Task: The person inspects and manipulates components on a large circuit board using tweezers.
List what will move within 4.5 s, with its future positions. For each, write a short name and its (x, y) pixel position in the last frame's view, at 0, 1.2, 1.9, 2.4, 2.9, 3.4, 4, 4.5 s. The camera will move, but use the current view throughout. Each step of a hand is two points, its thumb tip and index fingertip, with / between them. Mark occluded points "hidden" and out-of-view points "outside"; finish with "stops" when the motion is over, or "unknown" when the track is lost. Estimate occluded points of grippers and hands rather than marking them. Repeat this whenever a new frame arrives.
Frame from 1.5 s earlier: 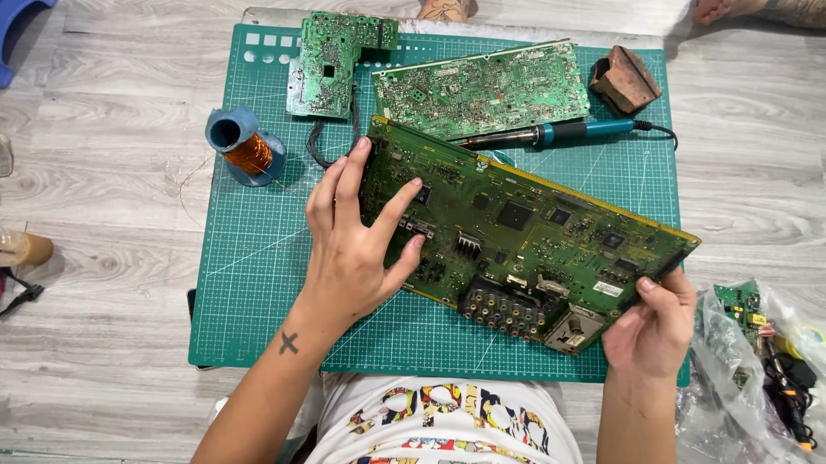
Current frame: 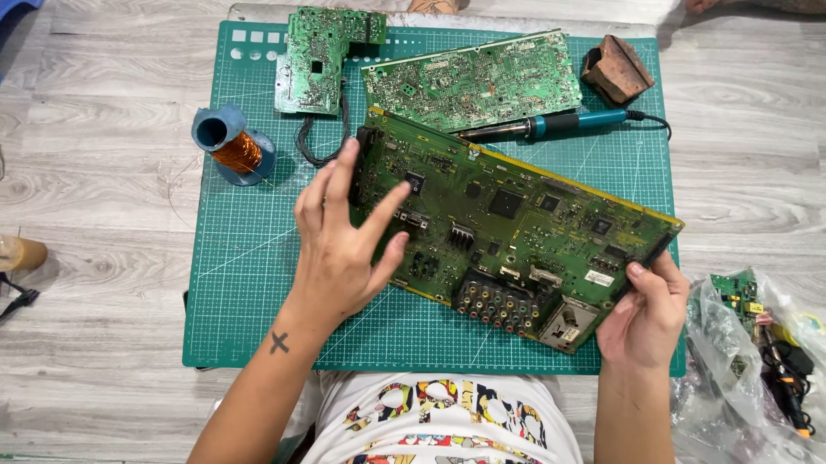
large green circuit board with yellow edges: (506, 235) (467, 252) (456, 260) (463, 263) stops
left hand: (403, 234)/(403, 186) (355, 201)/(327, 153) (339, 193)/(327, 178) (356, 220)/(367, 208) (426, 331)/(425, 312) (431, 346)/(428, 315) (410, 339)/(405, 331) (426, 346)/(424, 326)
right hand: (635, 267)/(633, 235) (625, 255)/(616, 210) (649, 253)/(665, 220) (673, 283)/(676, 284) (663, 274)/(661, 261) (630, 268)/(626, 254) (629, 268)/(623, 259) (623, 269)/(620, 254)

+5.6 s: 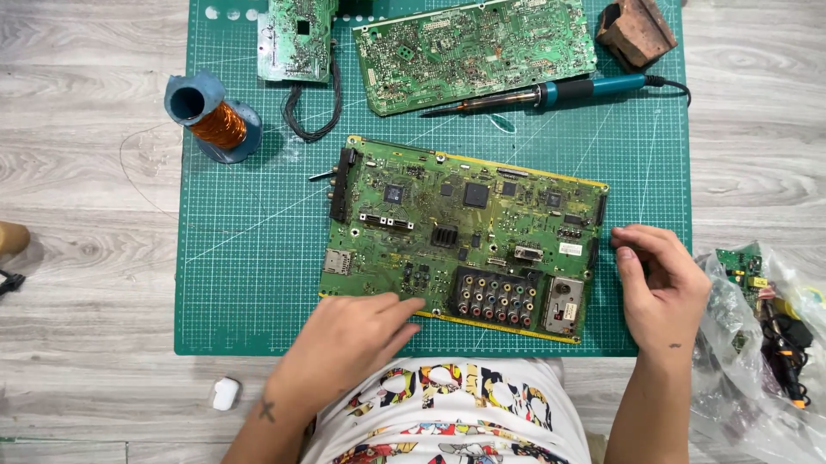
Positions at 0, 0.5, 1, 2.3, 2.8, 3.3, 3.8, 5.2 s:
large green circuit board with yellow edges: (463, 238) (463, 238) (463, 238) (463, 238) (454, 242) (464, 244) (428, 292) (409, 274)
left hand: (416, 329)/(415, 307) (413, 330)/(407, 325) (146, 247)/(140, 249) (225, 186)/(228, 186) (252, 206)/(254, 195) (274, 217)/(270, 203) (265, 214)/(261, 198) (254, 196)/(251, 202)
right hand: (623, 248)/(621, 231) (618, 247)/(616, 230) (616, 250)/(616, 233) (577, 137)/(599, 85) (535, 171)/(535, 159) (542, 200)/(535, 178) (612, 316)/(570, 286) (497, 366)/(470, 332)

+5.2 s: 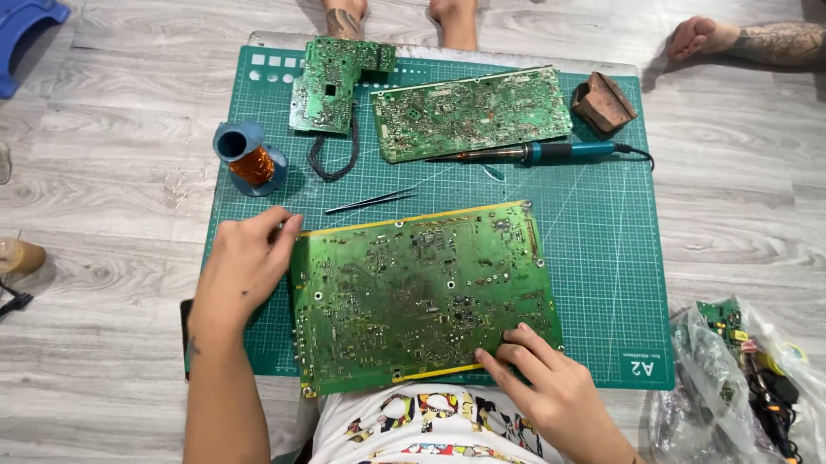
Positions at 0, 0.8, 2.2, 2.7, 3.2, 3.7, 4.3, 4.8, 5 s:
large green circuit board with yellow edges: (423, 299) (445, 269) (468, 261) stops
blue spool of copper wire: (250, 161) (250, 161) (250, 161) (250, 161) (250, 161) (250, 161) (274, 197) stops
thin copper wire strand: hidden hidden hidden (385, 202) (460, 236) (501, 211) (518, 196) (495, 175) (508, 175)
left hand: (296, 217)/(290, 223) (328, 213)/(331, 215) (359, 254)/(375, 276) (362, 182)/(374, 214) (409, 223)/(414, 249) (332, 244)/(329, 212) (291, 211)/(272, 142) (471, 207)/(489, 158) (465, 196)/(464, 185)
right hand: (506, 384)/(481, 349) (497, 348)/(495, 323) (452, 284)/(420, 271) (458, 273)/(431, 268) (491, 229)/(474, 242) (496, 220)/(479, 238) (503, 211)/(486, 209) (512, 193)/(498, 188) (558, 175)/(544, 171)

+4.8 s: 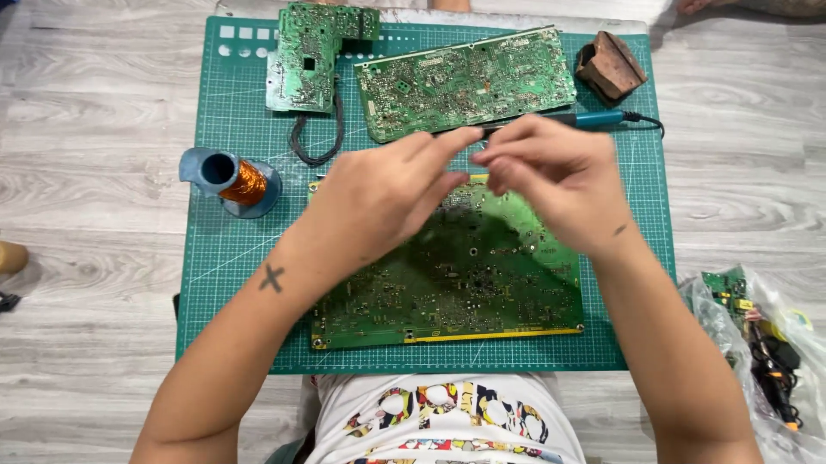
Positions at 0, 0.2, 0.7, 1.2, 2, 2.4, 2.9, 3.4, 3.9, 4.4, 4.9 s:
black tweezers: (325, 173) (325, 173) (325, 173) (325, 173) (325, 173) (325, 173) (325, 173) (325, 173) (344, 182) (419, 156) (505, 167)
thin copper wire strand: (475, 152) (488, 154) (476, 172) (257, 284) (276, 237) (280, 228) (282, 230) (263, 240) (249, 249) (265, 243) (281, 241)
teal soldering iron: (558, 122) (558, 122) (558, 122) (558, 122) (558, 122) (558, 122) (522, 128) (524, 135) (514, 134) stops
left hand: (452, 187)/(469, 131) (442, 176)/(442, 164) (466, 183)/(478, 150) (460, 175)/(457, 165) (412, 169)/(401, 159) (399, 177)/(391, 166) (408, 189)/(403, 178) (373, 148)/(375, 143) (322, 98)/(318, 104) (348, 117)/(349, 122) (406, 182)/(400, 175)
right hand: (497, 169)/(482, 163) (548, 147)/(533, 143) (491, 176)/(483, 166) (480, 167)/(487, 152) (565, 134)/(566, 117) (562, 142)/(567, 115) (561, 138)/(563, 118) (544, 149)/(546, 133) (377, 192)/(362, 168) (445, 163)/(444, 149) (526, 185)/(515, 170)

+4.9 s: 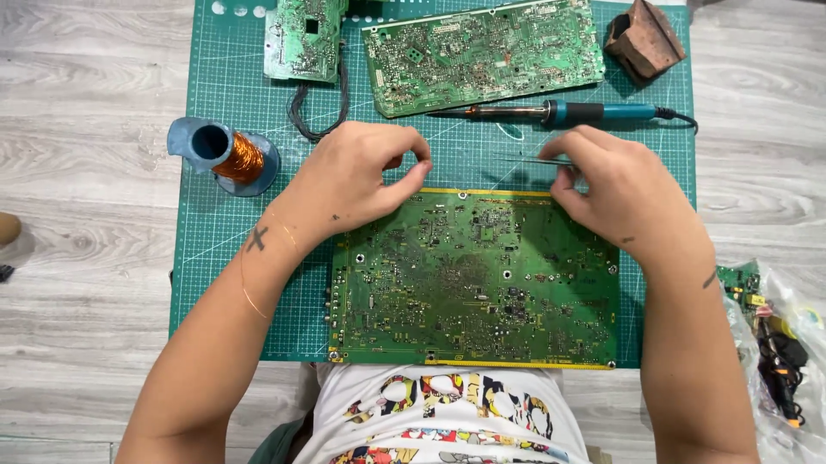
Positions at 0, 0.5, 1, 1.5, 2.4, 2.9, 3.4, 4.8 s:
black tweezers: (547, 161) (504, 196) (491, 200) (490, 199) (489, 202) (487, 206) (487, 206) (479, 205)
thin copper wire strand: (284, 232) (282, 221) (283, 220) (283, 218) (288, 221) (289, 220) (288, 218) (308, 224)
left hand: (424, 167)/(417, 157) (426, 176)/(420, 165) (425, 179)/(421, 168) (429, 181)/(427, 170) (427, 184)/(426, 176) (426, 185)/(424, 177) (425, 184)/(422, 179) (443, 207)/(443, 198)
right hand: (557, 173)/(547, 154) (512, 207)/(505, 197) (501, 210)/(494, 198) (502, 211)/(488, 195) (506, 218)/(487, 205) (496, 218)/(492, 208) (498, 212)/(488, 200) (487, 214)/(481, 204)

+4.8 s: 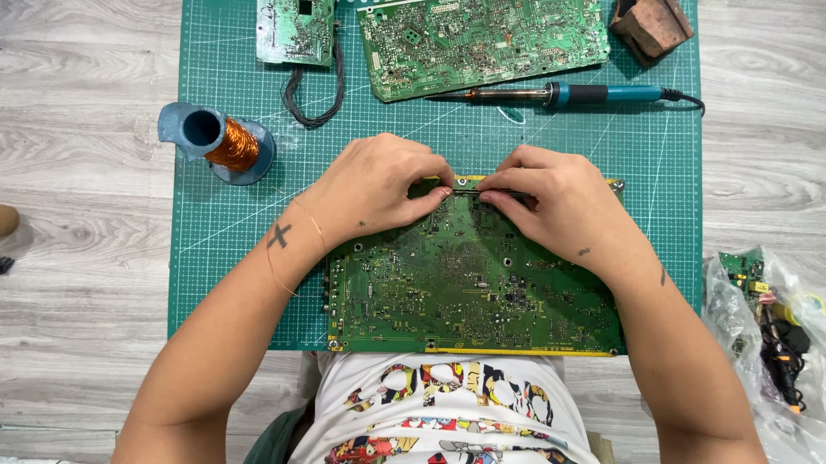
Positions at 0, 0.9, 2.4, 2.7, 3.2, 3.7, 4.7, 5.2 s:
black tweezers: (480, 191) (476, 190) (477, 187) (493, 178) (514, 158) (510, 161) (508, 171) (503, 163)
right hand: (489, 200)/(483, 190) (484, 199)/(479, 185) (480, 197)/(479, 182) (499, 183)/(499, 170) (511, 164)/(515, 151) (509, 166)/(512, 153) (501, 185)/(501, 169) (505, 179)/(499, 159)

